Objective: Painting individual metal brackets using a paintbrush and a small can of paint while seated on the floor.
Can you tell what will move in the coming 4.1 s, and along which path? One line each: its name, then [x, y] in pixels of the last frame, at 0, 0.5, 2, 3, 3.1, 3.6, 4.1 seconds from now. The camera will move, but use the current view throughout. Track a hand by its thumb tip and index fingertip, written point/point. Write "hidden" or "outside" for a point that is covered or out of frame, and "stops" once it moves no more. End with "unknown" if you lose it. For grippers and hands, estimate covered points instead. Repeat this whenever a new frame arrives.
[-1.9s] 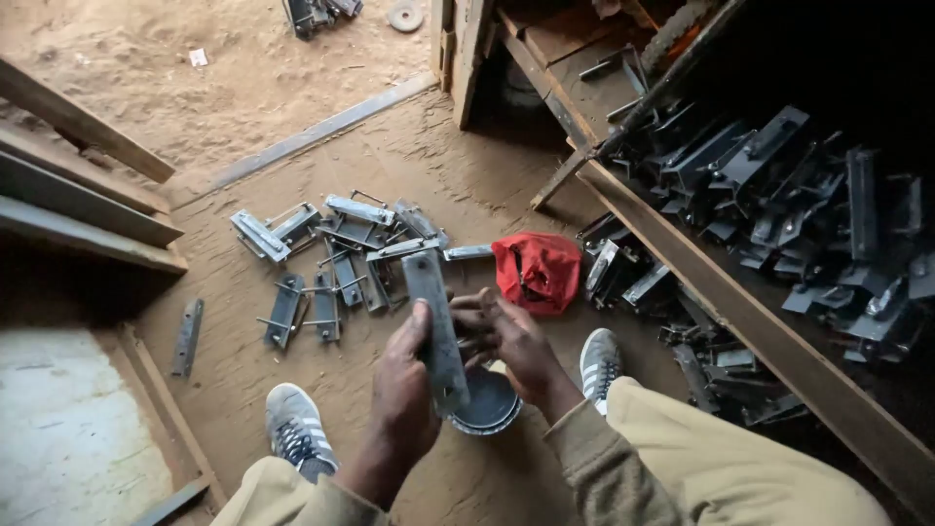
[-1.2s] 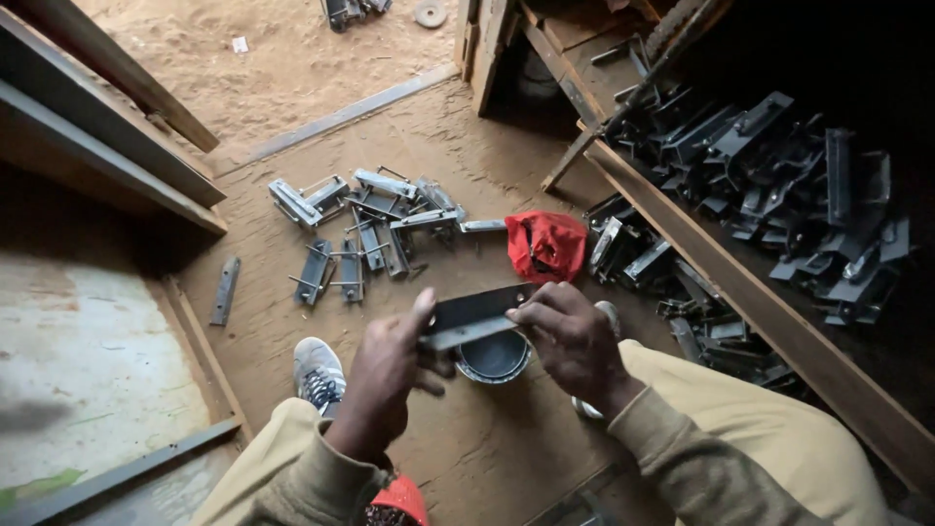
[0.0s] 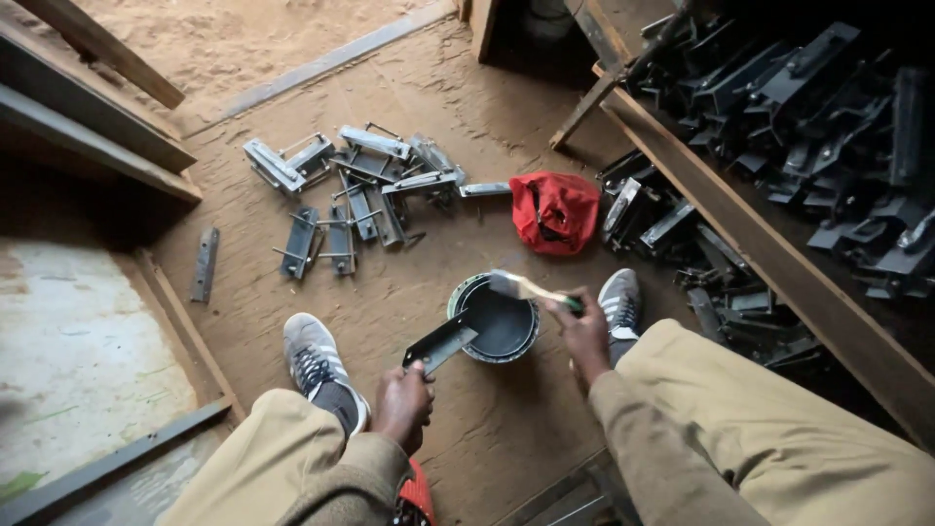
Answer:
grey metal angle bracket: [440, 345] [442, 344] [433, 349] [433, 350] [431, 350] [431, 348] [424, 333]
paintbrush with green-tipped wooden handle: [532, 291] [528, 310] [504, 329] [491, 328] [472, 336] [474, 338] [501, 318]
left hand: [414, 365]/[429, 382] [412, 363]/[425, 380] [410, 379]/[420, 387] [398, 368]/[410, 383] [399, 369]/[412, 386] [395, 365]/[405, 380] [382, 347]/[394, 359]
right hand: [553, 304]/[563, 302] [537, 309]/[539, 304] [536, 312]/[527, 322] [510, 305]/[509, 320] [487, 315]/[485, 324] [493, 318]/[490, 323] [528, 312]/[523, 313]

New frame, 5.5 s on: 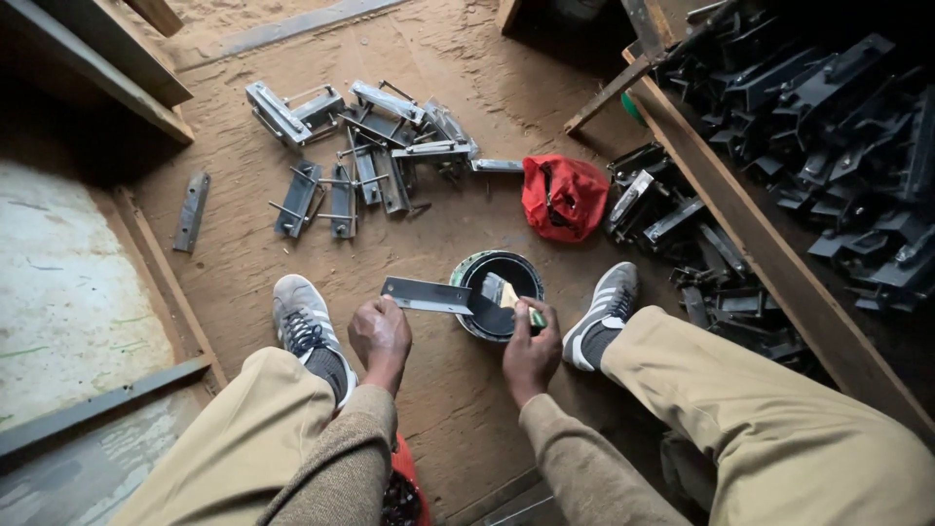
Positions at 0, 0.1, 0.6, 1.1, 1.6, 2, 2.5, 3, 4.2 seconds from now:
paintbrush with green-tipped wooden handle: [510, 298] [501, 297] [483, 302] [467, 289] [476, 298] [471, 294] [509, 297] [431, 282] [531, 311]
right hand: [521, 303]/[522, 299] [502, 307]/[501, 304] [499, 313]/[498, 304] [487, 298]/[476, 293] [487, 308]/[484, 305] [486, 298]/[484, 294] [517, 305]/[514, 301] [449, 289]/[446, 278] [539, 315]/[536, 310]

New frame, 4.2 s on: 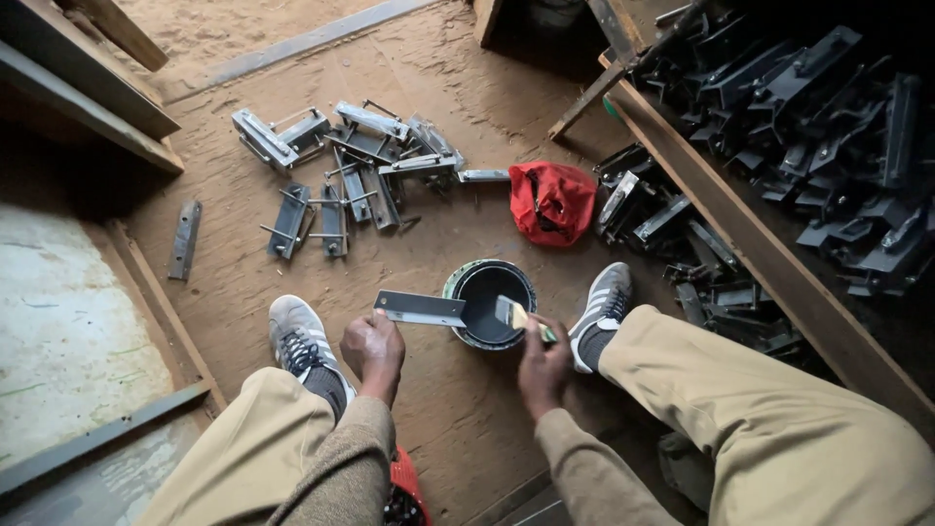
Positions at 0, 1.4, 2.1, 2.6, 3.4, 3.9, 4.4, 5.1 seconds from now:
grey metal angle bracket: [419, 308] [444, 343] [441, 350] stops
paintbrush with green-tipped wooden handle: [522, 319] [511, 309] [503, 321] [506, 338] [454, 370] [474, 354] [518, 321] [524, 328]
left hand: [378, 314]/[390, 333] [404, 361]/[400, 365] [400, 372]/[406, 367] [406, 369]/[401, 369] stops
right hand: [529, 323]/[527, 318] [523, 308]/[521, 307] [507, 339]/[505, 329] [540, 320]/[528, 328] [481, 361]/[472, 361] [501, 341]/[493, 347] [529, 313]/[530, 314] [541, 330]/[537, 328]

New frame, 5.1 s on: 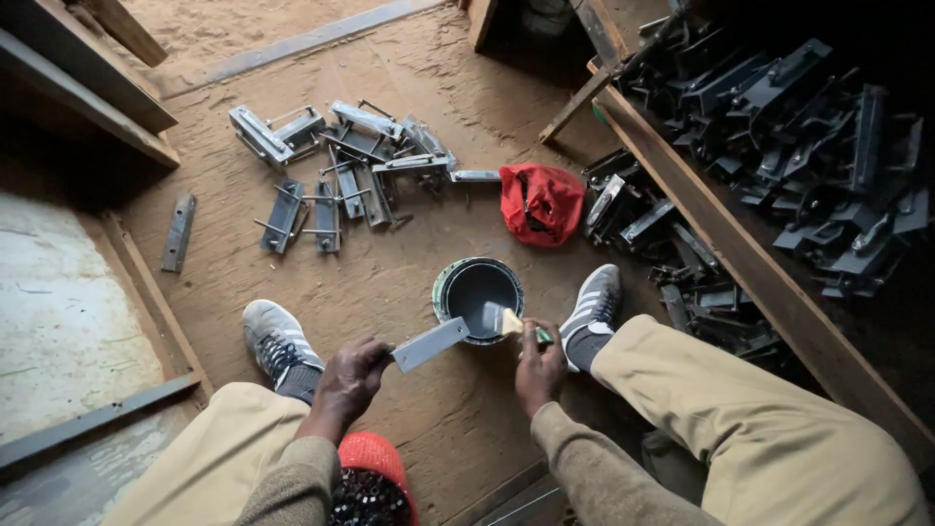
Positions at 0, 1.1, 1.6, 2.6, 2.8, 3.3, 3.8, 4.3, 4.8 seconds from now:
paintbrush with green-tipped wooden handle: [513, 323] [487, 315] [487, 336] [458, 326] [467, 326] [487, 315] [484, 327] [469, 335] [477, 320]
left hand: [394, 357]/[393, 360] [398, 358]/[393, 364] [392, 353]/[389, 370] [393, 344]/[391, 354] stops
right hand: [530, 325]/[526, 323] [510, 296]/[501, 306] [498, 332]/[495, 332] [480, 311]/[471, 317] [487, 313]/[482, 320] [513, 309]/[501, 319] [481, 331]/[485, 336] [491, 322]/[481, 328] [499, 307]/[490, 312]

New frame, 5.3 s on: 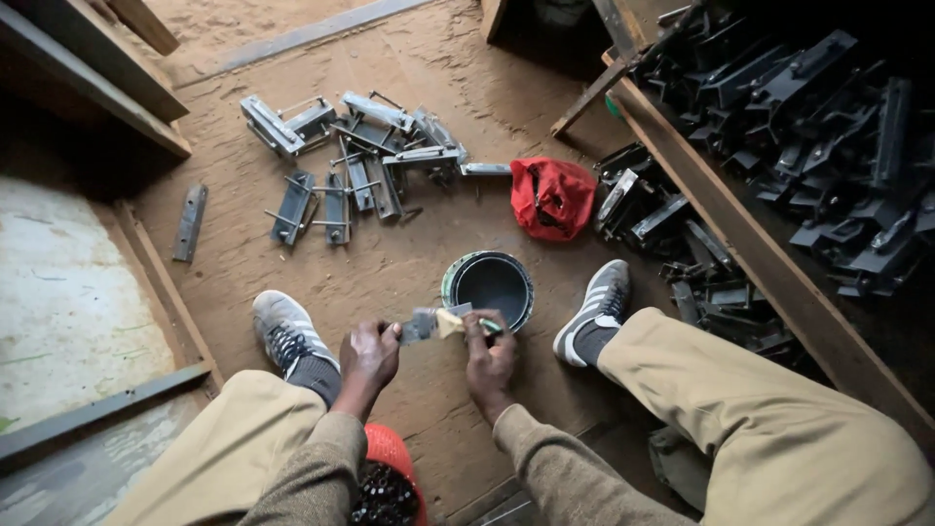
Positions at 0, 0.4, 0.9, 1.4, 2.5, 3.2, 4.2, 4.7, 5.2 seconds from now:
paintbrush with green-tipped wooden handle: [451, 323] [449, 331] [464, 323] [452, 366] [484, 334] [453, 340] [474, 327] [427, 390] [503, 312]
left hand: [395, 327]/[396, 340] [392, 331]/[394, 339] [393, 330]/[395, 342] [395, 339]/[393, 355] [393, 339]/[391, 354] [392, 343]/[387, 354] [390, 338]/[388, 351] [381, 343]/[391, 344] [384, 344]/[383, 350]
right hand: [468, 316]/[464, 318] [466, 319]/[462, 322] [486, 310]/[481, 313] [442, 379]/[447, 374] [502, 331]/[498, 331] [477, 336]/[469, 339] [501, 309]/[491, 318] [429, 408]/[440, 408] [510, 322]/[513, 321]

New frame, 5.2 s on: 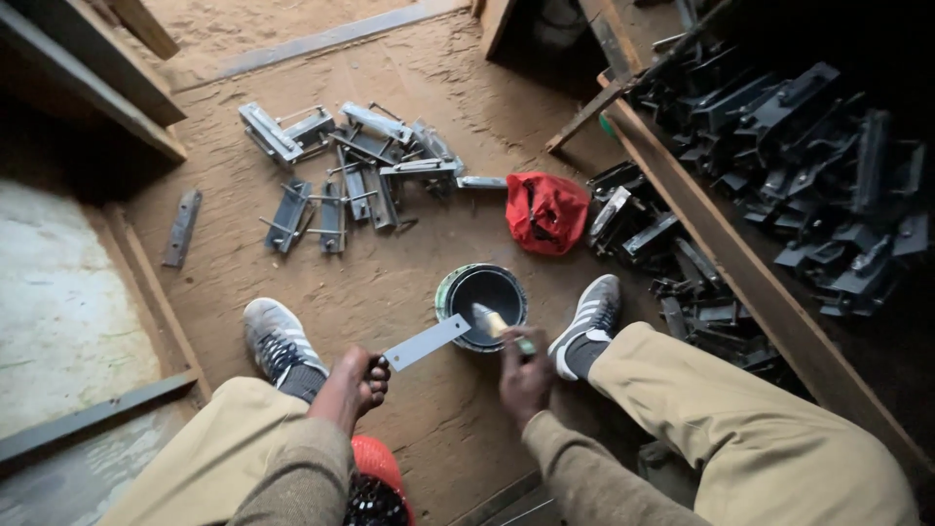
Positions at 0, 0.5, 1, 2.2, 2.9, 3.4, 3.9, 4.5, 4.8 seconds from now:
grey metal angle bracket: [425, 343] [423, 341] [422, 343] [434, 329] [439, 314] [424, 320] [425, 324] [419, 323] [416, 323]
paintbrush with green-tipped wooden handle: [498, 326] [492, 341] [456, 375] [493, 326] [500, 318] [479, 335] [500, 332] [511, 309] [501, 301]
left hand: [377, 354]/[376, 361] [376, 354]/[376, 353] [372, 354]/[372, 356] [397, 321]/[395, 339] [405, 322]/[405, 322] [388, 326]/[391, 344] [384, 328]/[387, 346] stops
right hand: [505, 336]/[508, 336] [504, 347]/[497, 350] [453, 393]/[457, 400] [510, 320]/[502, 324] [520, 312]/[510, 316] [511, 314]/[499, 322] [522, 313]/[516, 327] [525, 299]/[525, 306] [509, 295]/[509, 300]

